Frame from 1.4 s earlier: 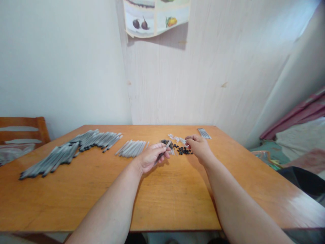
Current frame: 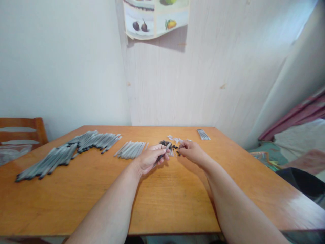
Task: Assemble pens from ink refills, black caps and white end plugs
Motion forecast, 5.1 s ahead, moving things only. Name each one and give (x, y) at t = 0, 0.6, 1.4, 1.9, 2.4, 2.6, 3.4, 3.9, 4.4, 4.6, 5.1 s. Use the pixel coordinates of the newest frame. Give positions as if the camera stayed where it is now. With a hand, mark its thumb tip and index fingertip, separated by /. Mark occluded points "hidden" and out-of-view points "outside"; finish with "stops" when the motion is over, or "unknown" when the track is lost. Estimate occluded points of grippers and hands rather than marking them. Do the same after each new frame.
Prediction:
small black pen cap: (178, 150) (176, 143) (174, 145) stops
left hand: (167, 151)/(169, 153) (169, 152)/(171, 154) (169, 154)/(171, 156) (169, 154)/(171, 156) (170, 155)/(171, 156) (170, 154)/(171, 156) (173, 157)/(173, 159) (171, 155)/(171, 157) (171, 154)/(171, 157) (172, 155)/(172, 158) (173, 156)/(173, 159)
right hand: (181, 152)/(181, 153) (177, 145)/(177, 143) (176, 147)/(175, 145) (175, 147)/(174, 146) (175, 147)/(175, 146) (175, 147)/(175, 147) (174, 146)/(180, 153) (176, 142)/(178, 150) (174, 145)/(177, 151) (174, 145)/(177, 151) (173, 145)/(179, 154)

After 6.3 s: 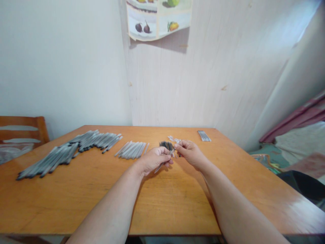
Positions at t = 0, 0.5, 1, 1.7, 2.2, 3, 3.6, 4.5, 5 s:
clear pen barrel with ink refill: (164, 161) (163, 149) (162, 147) (160, 149) (163, 150) stops
small black pen cap: (167, 140) (162, 135) (158, 137) (154, 138) (153, 136) (156, 138) stops
left hand: (173, 158)/(171, 158) (166, 145)/(166, 145) (157, 137)/(158, 140) (154, 137)/(154, 138) (153, 137)/(155, 136) (156, 138)/(155, 139) stops
right hand: (175, 145)/(178, 152) (168, 149)/(169, 156) (163, 157)/(166, 161) (162, 154)/(164, 160) (166, 150)/(163, 158) (163, 151)/(165, 158) (168, 149)/(165, 158) (163, 152)/(163, 159) (165, 151)/(162, 159)

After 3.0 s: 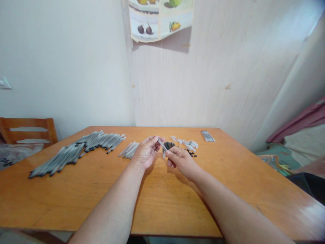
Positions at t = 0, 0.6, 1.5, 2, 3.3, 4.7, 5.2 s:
clear pen barrel with ink refill: (166, 150) (167, 151) (166, 150) (166, 151) (167, 151) (161, 144) (161, 145)
small black pen cap: (158, 138) (157, 137) (159, 138) (158, 138) (159, 138) (151, 135) (151, 136)
right hand: (166, 152)/(168, 158) (171, 150)/(168, 158) (166, 152)/(166, 159) (168, 152)/(165, 159) (169, 150)/(165, 158) (200, 146)/(198, 146) (195, 151)/(195, 153)

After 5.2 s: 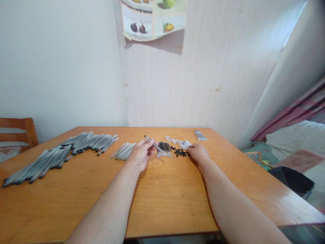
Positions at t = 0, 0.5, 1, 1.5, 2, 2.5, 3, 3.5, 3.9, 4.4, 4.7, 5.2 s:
translucent white end plug: hidden hidden (192, 145) (187, 138) (176, 142) (168, 148) stops
right hand: (188, 151)/(189, 152) (190, 152)/(190, 153) (192, 147)/(192, 149) (188, 140)/(189, 141) (178, 144)/(180, 144) (170, 150)/(172, 151) stops

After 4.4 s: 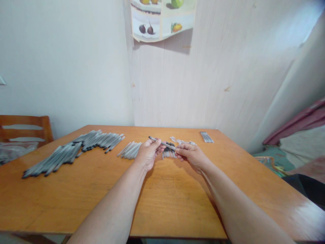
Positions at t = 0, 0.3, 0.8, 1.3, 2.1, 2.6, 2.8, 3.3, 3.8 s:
clear pen barrel with ink refill: (162, 143) (162, 143) (162, 142) (161, 141) (159, 141) (163, 142) (167, 146) (169, 149) (162, 143)
small black pen cap: (149, 137) (149, 136) (149, 135) (148, 134) (146, 132) (160, 128) (167, 131) (170, 134) (156, 131)
translucent white end plug: (175, 149) (175, 149) (175, 148) (174, 148) (172, 150) (168, 157) (166, 161) (167, 164) (168, 155)
left hand: (161, 141)/(160, 142) (161, 141)/(160, 142) (162, 139)/(160, 141) (161, 138)/(159, 140) (164, 140)/(162, 142) (169, 144)/(169, 144) (171, 147)/(172, 146) (172, 150)/(174, 149) (167, 143)/(166, 145)
right hand: (176, 150)/(177, 152) (176, 151)/(177, 152) (176, 150)/(177, 152) (174, 150)/(174, 151) (174, 149)/(174, 152) (177, 147)/(179, 151) (179, 145)/(180, 150) (179, 145)/(180, 149) (171, 155)/(173, 156)

